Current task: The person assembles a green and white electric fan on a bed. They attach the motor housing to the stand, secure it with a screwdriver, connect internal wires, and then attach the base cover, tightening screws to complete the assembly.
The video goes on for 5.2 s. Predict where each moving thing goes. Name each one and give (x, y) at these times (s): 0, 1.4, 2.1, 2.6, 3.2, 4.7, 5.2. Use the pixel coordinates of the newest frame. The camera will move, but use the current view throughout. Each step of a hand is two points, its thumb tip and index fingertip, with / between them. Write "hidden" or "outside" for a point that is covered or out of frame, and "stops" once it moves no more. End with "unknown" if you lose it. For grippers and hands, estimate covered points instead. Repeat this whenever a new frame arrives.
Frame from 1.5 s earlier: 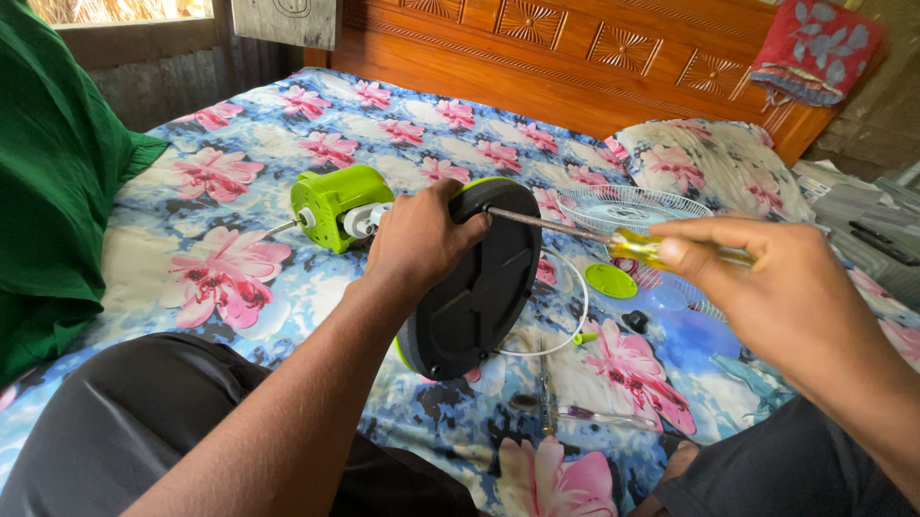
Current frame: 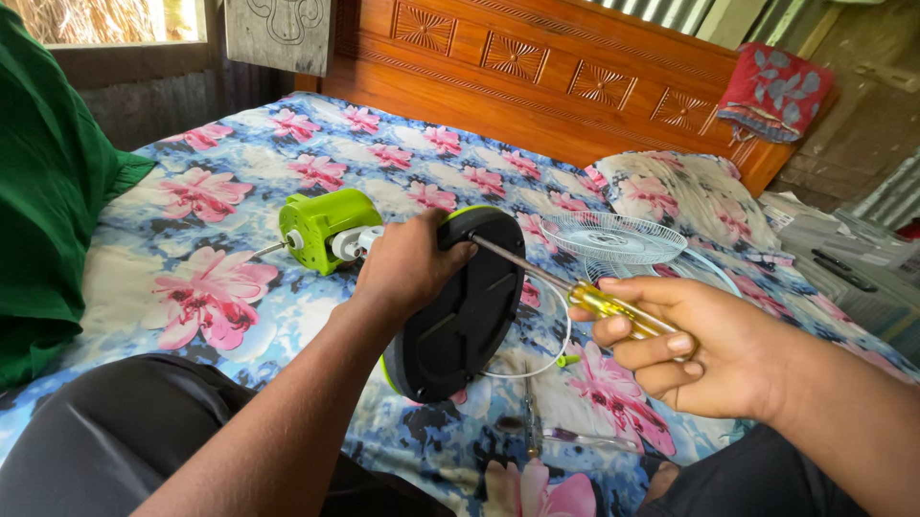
yellow-handled screwdriver: (581, 294) (579, 295) (587, 295) (585, 287) (586, 292) (581, 447) (581, 447)
left hand: (472, 251)/(450, 224) (467, 256)/(449, 230) (469, 253)/(450, 230) (465, 254)/(447, 236) (469, 255)/(452, 237) (478, 231)/(432, 234) (489, 253)/(460, 216)
right hand: (614, 291)/(589, 316) (603, 290)/(595, 315) (600, 306)/(591, 311) (589, 290)/(581, 288) (577, 291)/(559, 293) (535, 351)/(536, 344) (572, 242)/(568, 236)

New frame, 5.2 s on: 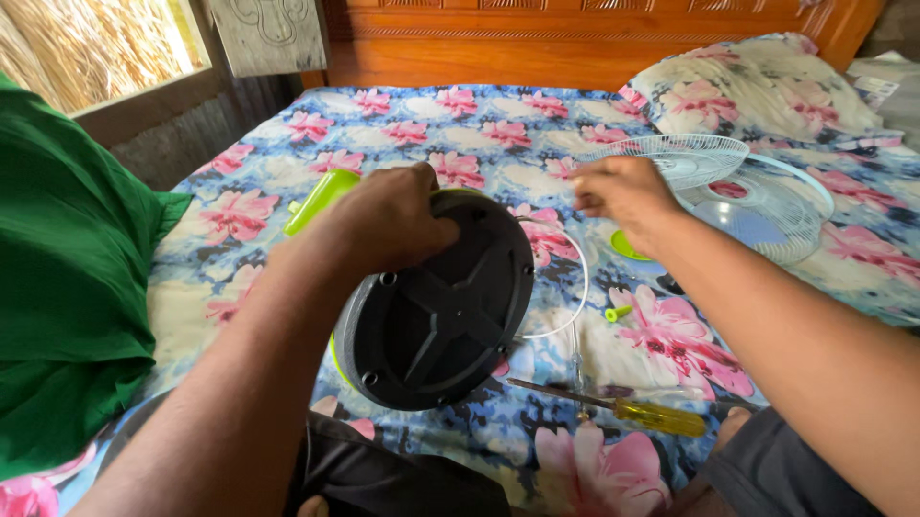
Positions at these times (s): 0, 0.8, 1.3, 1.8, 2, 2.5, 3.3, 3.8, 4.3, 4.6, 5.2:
green and white fan with black round base: (438, 299) (385, 222) (365, 204) (404, 255) (411, 258) (415, 263) (443, 286) (443, 292) (450, 296) stops
yellow-handled screwdriver: (614, 406) (614, 406) (614, 406) (614, 406) (614, 406) (614, 406) (614, 406) (615, 382) (628, 256) (609, 257) (606, 244)
small metal screw: hidden (519, 116) (494, 139) (414, 129) (428, 136) hidden hidden hidden hidden hidden hidden
left hand: (461, 231)/(429, 194) (386, 136)/(351, 116) (354, 112)/(328, 103) (411, 172)/(372, 136) (419, 178)/(381, 138) (425, 182)/(383, 143) (470, 213)/(444, 169) (476, 216)/(443, 178) (483, 220)/(436, 189) stops
right hand: (577, 189)/(571, 184) (537, 119)/(533, 119) (509, 147)/(502, 142) (424, 137)/(423, 128) (438, 146)/(437, 137) (440, 154)/(443, 146) (584, 306)/(579, 311) (634, 409)/(619, 385) (645, 273)/(629, 255) (621, 274)/(611, 254) (620, 268)/(620, 234)

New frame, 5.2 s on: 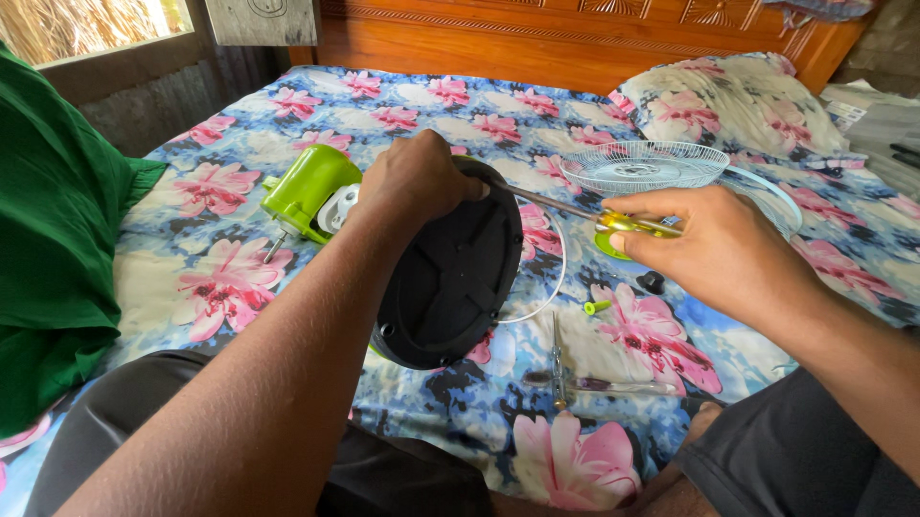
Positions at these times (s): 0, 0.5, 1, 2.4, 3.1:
yellow-handled screwdriver: (604, 220) (609, 199) (619, 203) (610, 195) (600, 217)
right hand: (616, 243)/(617, 212) (617, 215)/(616, 187) (633, 218)/(625, 198) (626, 217)/(621, 180) (637, 215)/(619, 217)

